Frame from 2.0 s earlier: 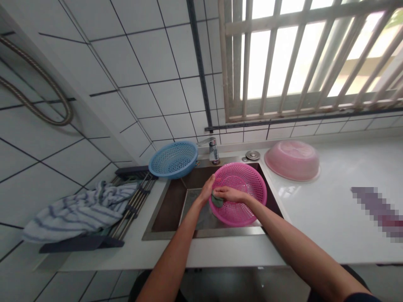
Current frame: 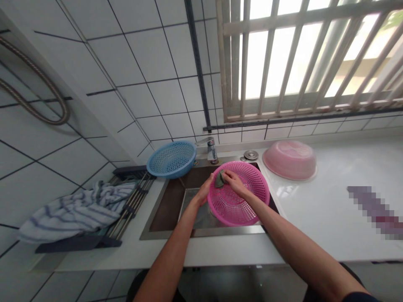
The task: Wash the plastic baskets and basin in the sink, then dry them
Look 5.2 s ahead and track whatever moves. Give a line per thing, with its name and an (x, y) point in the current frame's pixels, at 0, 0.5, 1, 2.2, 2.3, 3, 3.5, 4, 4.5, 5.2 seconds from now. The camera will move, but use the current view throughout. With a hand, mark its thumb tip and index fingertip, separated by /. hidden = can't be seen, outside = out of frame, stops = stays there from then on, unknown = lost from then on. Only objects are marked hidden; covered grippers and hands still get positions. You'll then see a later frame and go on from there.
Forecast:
pink plastic basket: (239, 194) (237, 195) (235, 192) (238, 202) (237, 200) (235, 196) (237, 192) stops
green scouring cloth: (220, 180) (217, 187) (217, 204) (224, 206) (221, 199) (219, 183) (215, 190) (217, 193) (224, 179) (223, 178)
left hand: (214, 174)/(223, 176) (214, 174)/(221, 176) (211, 173)/(218, 175) (223, 188)/(220, 181) (223, 186)/(222, 179) (220, 178)/(222, 171) (215, 175)/(219, 172) stops
right hand: (221, 176)/(221, 180) (217, 181)/(218, 184) (213, 200)/(217, 203) (214, 192)/(214, 189) (216, 189)/(215, 189) (218, 178)/(218, 181) (215, 182)/(217, 186) (214, 188)/(217, 191) (225, 171)/(226, 175) (226, 171)/(226, 175)

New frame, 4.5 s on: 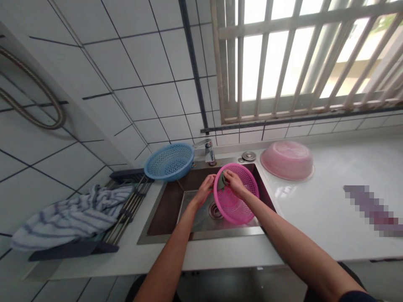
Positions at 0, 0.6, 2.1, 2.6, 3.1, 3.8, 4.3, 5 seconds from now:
green scouring cloth: (222, 181) (221, 180) hidden (213, 194) (222, 178) (221, 177) (214, 196) (217, 188)

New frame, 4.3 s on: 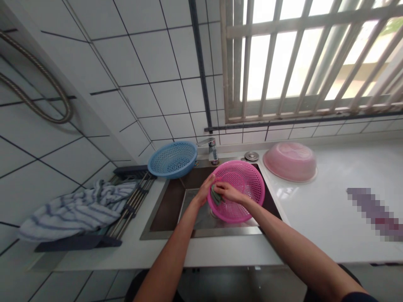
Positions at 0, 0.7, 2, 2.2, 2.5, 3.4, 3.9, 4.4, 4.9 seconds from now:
pink plastic basket: (236, 191) (236, 190) (233, 195) (237, 195) (238, 194) (232, 190) (233, 183) (238, 191) (238, 195)
green scouring cloth: (216, 195) (219, 186) (214, 204) (218, 182) (219, 185) (217, 203) (223, 184) (221, 181) (216, 193)
right hand: (215, 188)/(218, 192) (220, 179)/(220, 182) (210, 198)/(214, 201) (223, 175)/(223, 178) (220, 180)/(222, 184) (212, 199)/(217, 202) (221, 177)/(221, 180) (224, 172)/(225, 176) (218, 183)/(220, 187)

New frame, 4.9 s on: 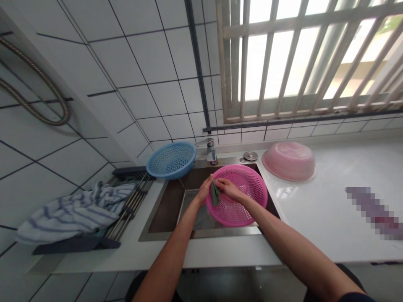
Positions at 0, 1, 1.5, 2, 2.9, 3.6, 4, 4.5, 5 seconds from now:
pink plastic basket: (237, 195) (239, 191) (237, 193) (230, 192) (222, 209) (214, 197) (217, 195) stops
green scouring cloth: (215, 194) (223, 178) (220, 177) (215, 192) (218, 184) (225, 178) (217, 182) (219, 186) (217, 186)
left hand: (212, 175)/(220, 176) (216, 176)/(219, 175) (216, 175)/(220, 172) (215, 176)/(216, 173) (211, 189)/(220, 185) (204, 185)/(213, 178) stops
right hand: (216, 183)/(219, 187) (227, 171)/(227, 175) (227, 171)/(227, 175) (217, 181)/(219, 187) (218, 185)/(217, 186) (223, 180)/(223, 180) (217, 184)/(215, 185) (219, 185)/(219, 186) (217, 186)/(215, 184)

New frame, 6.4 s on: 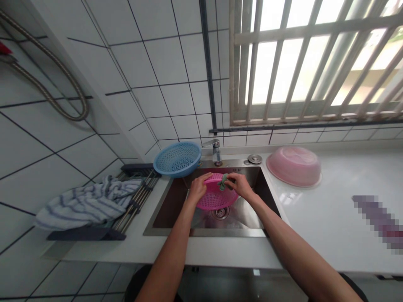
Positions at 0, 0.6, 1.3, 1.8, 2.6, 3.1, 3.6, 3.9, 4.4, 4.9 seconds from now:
pink plastic basket: (216, 192) (221, 201) (220, 195) (221, 200) (216, 192) (216, 198) (221, 204) (220, 202) (215, 198) (216, 191)

